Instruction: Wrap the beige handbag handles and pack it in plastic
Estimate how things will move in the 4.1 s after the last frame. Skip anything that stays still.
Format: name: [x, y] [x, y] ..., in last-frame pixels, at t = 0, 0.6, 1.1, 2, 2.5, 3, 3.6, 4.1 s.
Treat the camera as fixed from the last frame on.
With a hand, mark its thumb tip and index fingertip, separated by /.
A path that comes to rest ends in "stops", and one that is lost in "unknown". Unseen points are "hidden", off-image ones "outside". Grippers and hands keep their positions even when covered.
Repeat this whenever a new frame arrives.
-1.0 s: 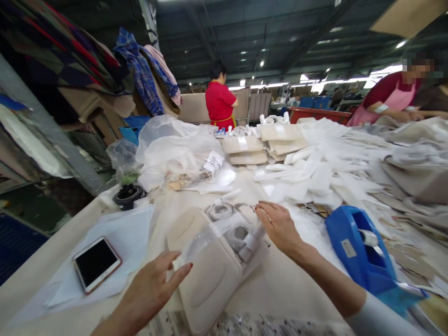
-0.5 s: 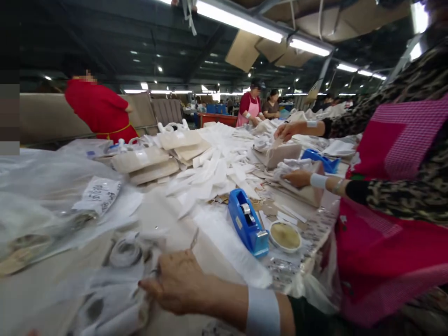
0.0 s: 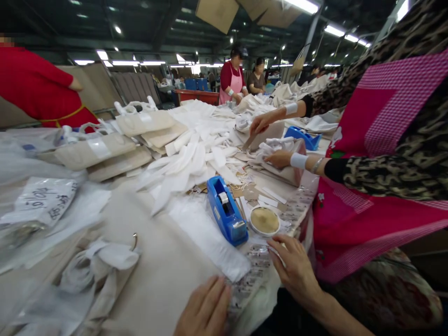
small translucent wrapping sheet: hidden hidden hidden [233, 273] outside [155, 288] outside outside
left hand: [228, 302]/[237, 283] [236, 290]/[237, 278] [243, 274]/[244, 263] [229, 283]/[226, 266] outside outside/[150, 329] outside outside/[167, 328]
right hand: [273, 249]/[265, 242] [272, 244]/[272, 252] [262, 234]/[259, 228] [249, 249]/[248, 262] outside [151, 289]/[167, 283] outside [135, 324]/[153, 330]

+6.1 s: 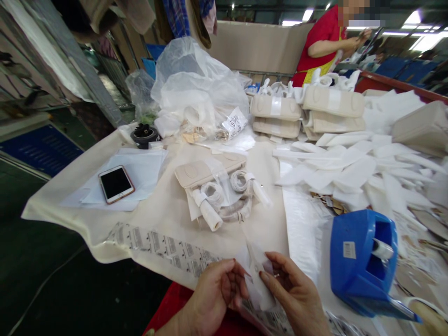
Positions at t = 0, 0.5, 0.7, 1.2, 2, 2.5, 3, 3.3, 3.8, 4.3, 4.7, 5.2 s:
small translucent wrapping sheet: [252, 278] [254, 286] [251, 282] [245, 278] [241, 267] [249, 288] [251, 280] [242, 281] [254, 282] [259, 282] [258, 284] [255, 284]
left hand: [238, 265]/[246, 278] [259, 265]/[259, 264] [257, 259]/[255, 264] [254, 269]/[249, 271] [255, 268]/[249, 270] [255, 274]/[260, 264] [247, 256]/[245, 272] [242, 250]/[234, 254] [250, 290]/[246, 283] [274, 323]/[258, 269] [255, 280]/[250, 271] [259, 269]/[262, 271]
right hand: [263, 273]/[262, 256] [262, 274]/[262, 254] [262, 265]/[265, 242] [249, 247]/[248, 232] [253, 259]/[249, 251] [247, 259]/[247, 271] [249, 256]/[246, 259] [248, 258]/[248, 263] [248, 259]/[253, 271] [255, 256]/[260, 273] [249, 260]/[247, 266] [249, 257]/[254, 267]

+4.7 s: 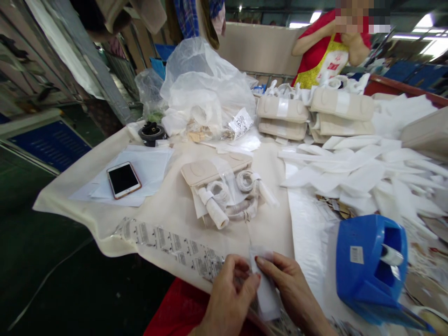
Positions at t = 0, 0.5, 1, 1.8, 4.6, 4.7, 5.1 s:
small translucent wrapping sheet: [265, 285] [261, 285] [251, 276] [249, 278] [240, 290] [241, 294] [236, 292]
left hand: [262, 280]/[255, 272] [267, 269]/[268, 272] [257, 264]/[257, 262] [254, 255]/[256, 268] [253, 268]/[249, 274] [250, 266]/[249, 275] [244, 266]/[245, 284]
right hand: [256, 260]/[253, 266] [256, 258]/[260, 268] [257, 256]/[254, 257] [248, 253]/[250, 260] outside [298, 318]/[296, 325] [238, 263]/[243, 271]

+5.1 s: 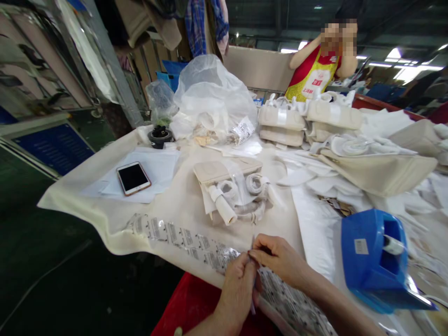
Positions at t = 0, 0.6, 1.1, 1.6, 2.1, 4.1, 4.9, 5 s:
small translucent wrapping sheet: [253, 280] [247, 265] [246, 281] [246, 285] [248, 286] hidden hidden hidden
left hand: [260, 254]/[261, 273] [252, 260]/[242, 246] [256, 256]/[255, 265] [252, 262]/[256, 264] [250, 262]/[254, 266] [199, 187]/[199, 190] [220, 163]/[217, 165] [221, 164]/[219, 167]
right hand: [253, 252]/[258, 260] [251, 253]/[254, 258] [260, 257]/[255, 260] [256, 256]/[260, 254] [242, 253]/[245, 244] [272, 234]/[270, 241] [259, 208]/[253, 220] [259, 214]/[251, 222]

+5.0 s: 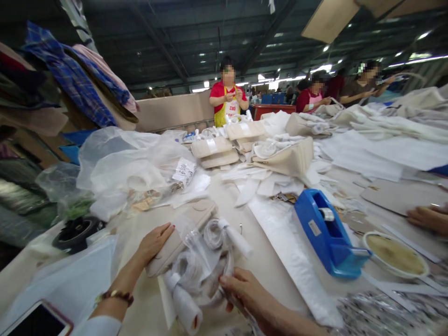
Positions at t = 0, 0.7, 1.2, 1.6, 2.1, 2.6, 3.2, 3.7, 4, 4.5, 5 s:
beige handbag: [190, 252] [192, 291] [198, 316] [221, 301] [218, 306] [222, 298] [222, 292] [226, 301] [229, 276] stops
left hand: [168, 227]/[170, 228] [140, 330]/[154, 306] [141, 290]/[139, 271] [156, 326]/[153, 298] [173, 302]/[169, 284] [187, 273]/[181, 277] [189, 268]/[182, 273] [191, 267]/[183, 254] [216, 224]/[223, 224] [222, 220]/[221, 226] unknown
right hand: [218, 278]/[218, 289] [226, 241]/[237, 244] [248, 266]/[249, 245] [236, 250]/[236, 230] [234, 259]/[238, 256] [242, 248]/[249, 263] [241, 246]/[251, 261] [242, 248]/[245, 258] [244, 246]/[247, 257] [246, 243]/[248, 249] [242, 248]/[247, 248]

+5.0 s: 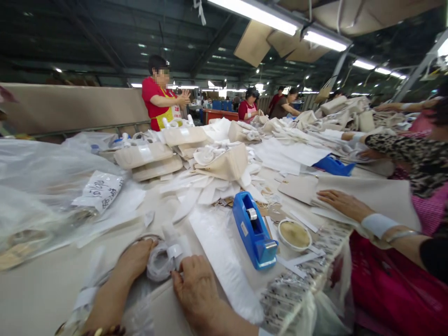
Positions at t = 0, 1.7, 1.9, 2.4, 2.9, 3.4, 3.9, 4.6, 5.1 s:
beige handbag: [154, 303] [154, 303] [154, 303] [154, 303] [154, 303] [154, 303] [156, 309] [159, 318] [153, 314]
long white foam strip: hidden hidden hidden [192, 225] [195, 265] [212, 251] [233, 266] [218, 272] [205, 302]
right hand: [178, 272]/[182, 271] [187, 265]/[187, 258] [186, 260]/[186, 260] [185, 224]/[176, 219] [207, 275]/[207, 275] [224, 246]/[222, 229] [246, 272]/[244, 269] [230, 300]/[232, 291] [228, 329]/[224, 321]

